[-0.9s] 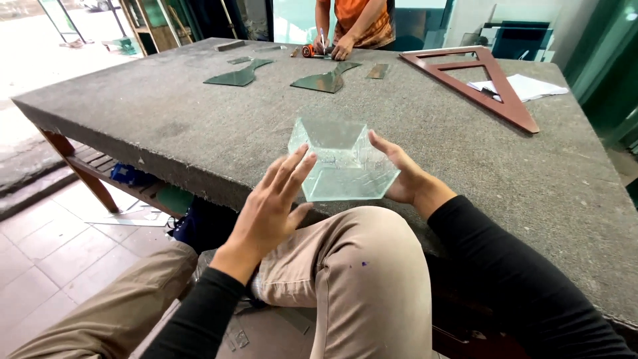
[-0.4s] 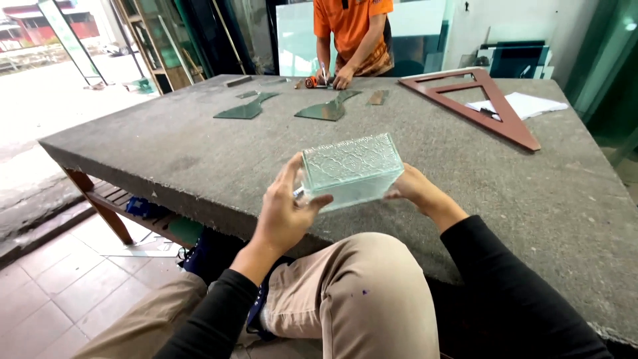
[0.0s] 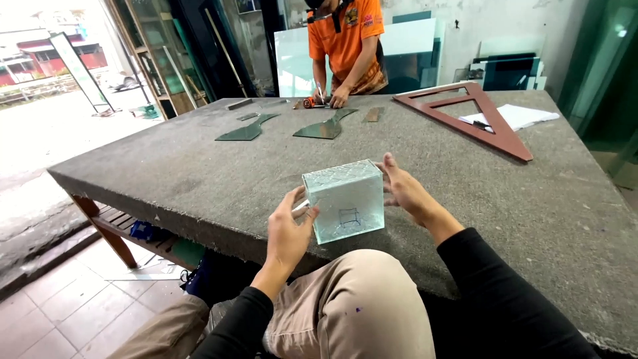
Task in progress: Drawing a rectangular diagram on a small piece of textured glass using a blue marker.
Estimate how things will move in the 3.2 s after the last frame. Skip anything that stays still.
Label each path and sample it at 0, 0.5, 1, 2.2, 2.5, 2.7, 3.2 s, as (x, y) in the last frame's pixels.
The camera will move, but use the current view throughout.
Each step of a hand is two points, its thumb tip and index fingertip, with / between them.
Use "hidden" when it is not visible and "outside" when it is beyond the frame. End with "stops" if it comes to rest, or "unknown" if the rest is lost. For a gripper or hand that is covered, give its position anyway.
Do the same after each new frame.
left hand: (318, 206)/(303, 187) (324, 233)/(308, 210) (327, 206)/(324, 170) (327, 228)/(301, 190) (326, 238)/(301, 200) (310, 216)/(293, 189) (306, 221)/(290, 194)
right hand: (389, 151)/(372, 165) (373, 197)/(380, 201) (375, 187)/(381, 198) (361, 200)/(372, 203) (358, 204)/(376, 212) (358, 188)/(372, 211) (361, 197)/(364, 190)

